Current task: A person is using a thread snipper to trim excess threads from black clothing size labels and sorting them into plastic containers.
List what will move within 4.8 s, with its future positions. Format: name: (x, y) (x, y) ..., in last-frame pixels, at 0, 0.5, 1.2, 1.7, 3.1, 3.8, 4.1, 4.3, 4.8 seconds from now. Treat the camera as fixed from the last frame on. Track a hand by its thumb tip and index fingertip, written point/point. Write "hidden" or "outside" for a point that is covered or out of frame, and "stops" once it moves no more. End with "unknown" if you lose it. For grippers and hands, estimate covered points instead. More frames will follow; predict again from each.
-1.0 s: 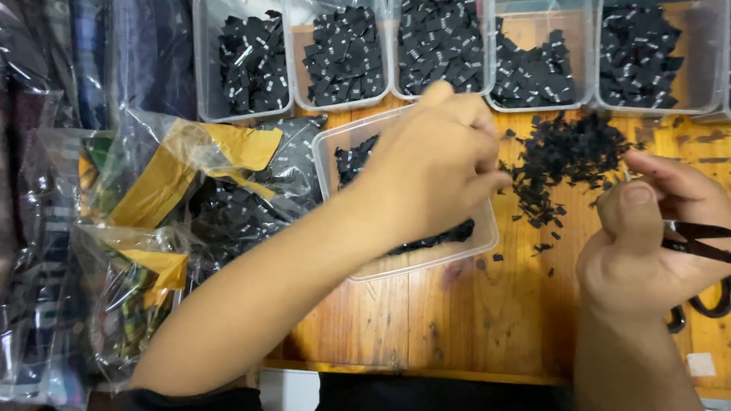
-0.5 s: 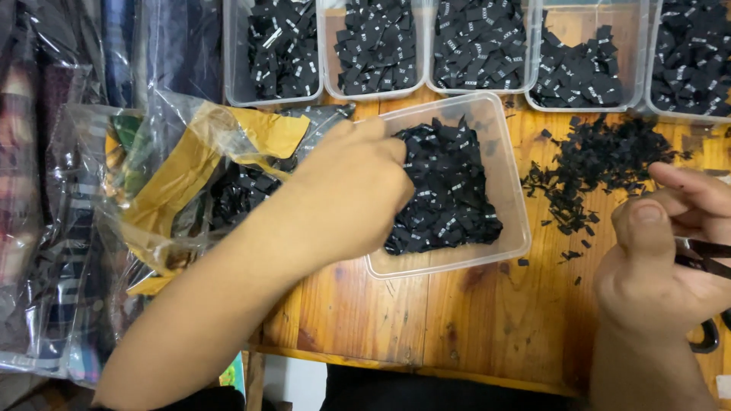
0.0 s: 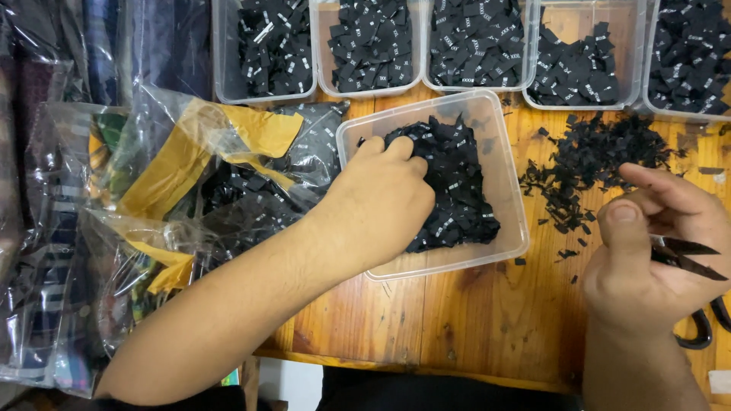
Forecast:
black thread snipper: (674, 253) (656, 246) (555, 239) (563, 230) (728, 262) (580, 225) (586, 234) (581, 234) (518, 263)
left hand: (402, 205)/(400, 218) (424, 210)/(427, 213) (483, 202)/(476, 199) (478, 218)/(476, 215) (550, 198)/(525, 194) (377, 218)/(388, 240) (404, 229)/(407, 245) (407, 226)/(412, 242) (437, 231)/(434, 233)
right hand: (625, 198)/(638, 173) (607, 194)/(616, 171) (501, 211)/(503, 211) (506, 202)/(510, 198) (686, 199)/(670, 175) (525, 204)/(542, 170) (529, 205)/(546, 172) (529, 210)/(544, 176) (464, 257)/(474, 204)

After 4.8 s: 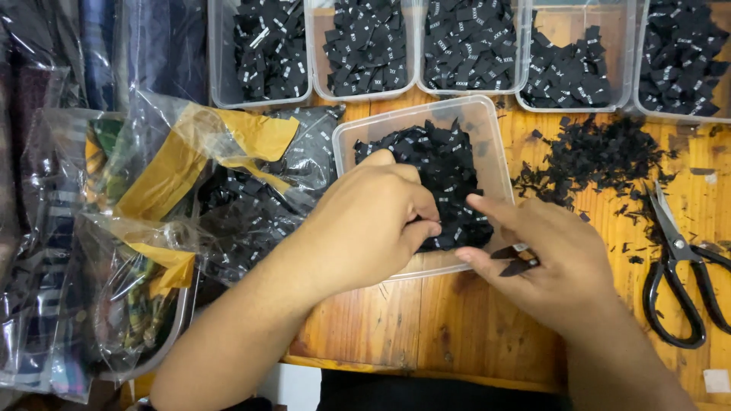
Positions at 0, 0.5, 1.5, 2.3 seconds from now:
black thread snipper: (516, 258) (511, 254) (521, 245) (639, 231)
small black size label: hidden (454, 230) (468, 223) (581, 182)
left hand: (436, 227)/(433, 229) (445, 231)/(441, 226) (454, 197)/(456, 194) (507, 219)/(530, 208)
right hand: (462, 254)/(472, 201) (471, 234)/(469, 228) (471, 227)/(475, 225) (581, 184)/(593, 190)

